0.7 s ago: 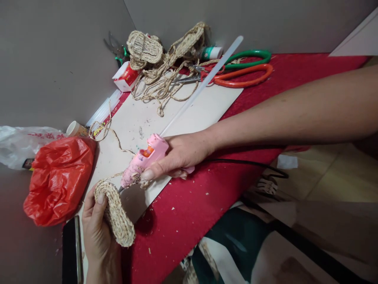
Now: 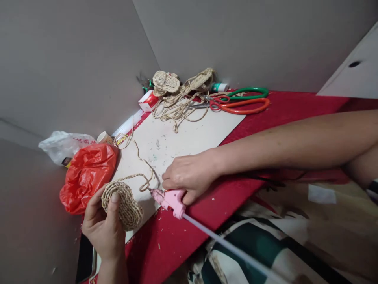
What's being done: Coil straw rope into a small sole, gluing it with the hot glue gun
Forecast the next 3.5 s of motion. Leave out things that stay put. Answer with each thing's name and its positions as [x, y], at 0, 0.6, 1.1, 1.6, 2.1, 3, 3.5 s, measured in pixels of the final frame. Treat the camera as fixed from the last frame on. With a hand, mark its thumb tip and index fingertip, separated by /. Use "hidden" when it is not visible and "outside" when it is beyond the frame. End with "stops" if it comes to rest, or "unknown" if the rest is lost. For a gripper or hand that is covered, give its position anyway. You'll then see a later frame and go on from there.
coiled straw sole: [122, 205] [121, 210] [125, 208] [127, 205] [127, 205] [131, 201] [130, 202]
pink hot glue gun: [171, 200] [182, 208] stops
straw rope strand: [142, 162] [133, 180] [139, 180] [140, 180] [138, 183] [138, 185] [138, 187]
right hand: [185, 203]/[177, 190] [139, 185]/[119, 180] [145, 184]/[130, 188] [144, 186]/[131, 185] [143, 188]/[135, 186] [141, 192]/[136, 190] [139, 199]/[135, 194]

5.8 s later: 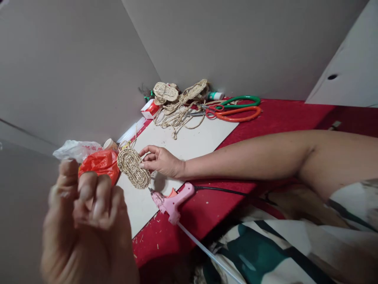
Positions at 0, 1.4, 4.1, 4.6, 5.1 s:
coiled straw sole: [133, 168] [130, 186] [97, 194] [101, 195] [107, 196]
straw rope strand: [137, 146] [139, 165] [137, 176] stops
left hand: [87, 187]/[85, 174] [133, 180]/[132, 177] [101, 189]/[87, 190] unknown
right hand: [141, 166]/[141, 158] [144, 184]/[130, 176] unknown

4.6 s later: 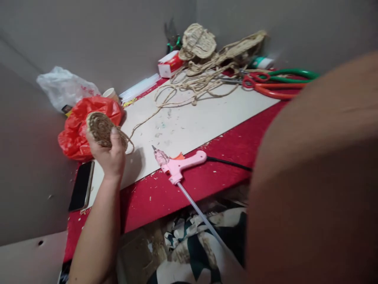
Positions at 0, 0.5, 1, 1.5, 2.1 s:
coiled straw sole: [97, 135] [106, 135] [115, 137] [109, 136] [111, 135]
pink hot glue gun: [175, 166] [175, 166] [167, 160] [168, 156] [184, 97]

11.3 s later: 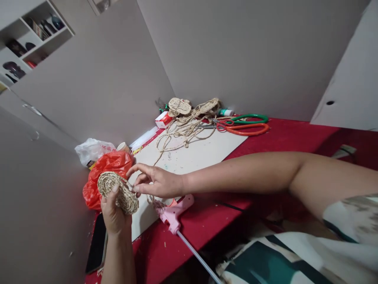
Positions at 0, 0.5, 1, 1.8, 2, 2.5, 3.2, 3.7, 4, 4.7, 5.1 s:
coiled straw sole: [119, 192] [124, 190] [127, 189] [133, 189] stops
straw rope strand: [145, 195] [147, 193] [150, 189] [154, 194] [154, 194] [155, 193] [156, 193] [155, 193] [156, 194] [156, 196] [156, 199]
left hand: [117, 186]/[118, 181] [123, 183]/[122, 181] [129, 181]/[125, 179] [134, 181]/[131, 178] [135, 181]/[132, 178] [136, 181]/[133, 177] [141, 180]/[136, 177] [136, 180]/[132, 177] [136, 180]/[133, 178] stops
right hand: [135, 191]/[127, 180] [141, 188]/[129, 183] [143, 182]/[133, 182] [140, 178]/[141, 178] [139, 178]/[141, 178] [140, 177]/[142, 177] [142, 176]/[143, 176] [140, 178]/[143, 178] [145, 183]/[144, 183] [145, 181]/[145, 184] [148, 182]/[143, 185]

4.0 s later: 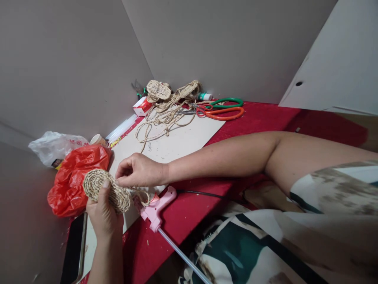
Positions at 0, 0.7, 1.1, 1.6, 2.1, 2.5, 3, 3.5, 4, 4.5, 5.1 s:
straw rope strand: [136, 189] [138, 191] [138, 194] [139, 199] [136, 195] [138, 194] [140, 194] [143, 189] [137, 192] [141, 193] [139, 189]
left hand: [109, 181]/[105, 179] [112, 183]/[107, 178] [111, 183]/[107, 181] [111, 185]/[106, 182] [103, 188]/[103, 181] [111, 186]/[108, 178] [112, 186]/[107, 179] [113, 183]/[110, 176] [105, 186]/[102, 180] [113, 185]/[110, 181] [105, 183]/[103, 181]
right hand: [118, 184]/[118, 185] [119, 182]/[119, 185] [122, 182]/[117, 187] [122, 186]/[120, 193] [111, 186]/[118, 187] [114, 184]/[122, 187] [118, 185]/[124, 187] [119, 181]/[129, 182] [116, 184]/[125, 189] [122, 188]/[131, 188] [116, 174]/[127, 182]

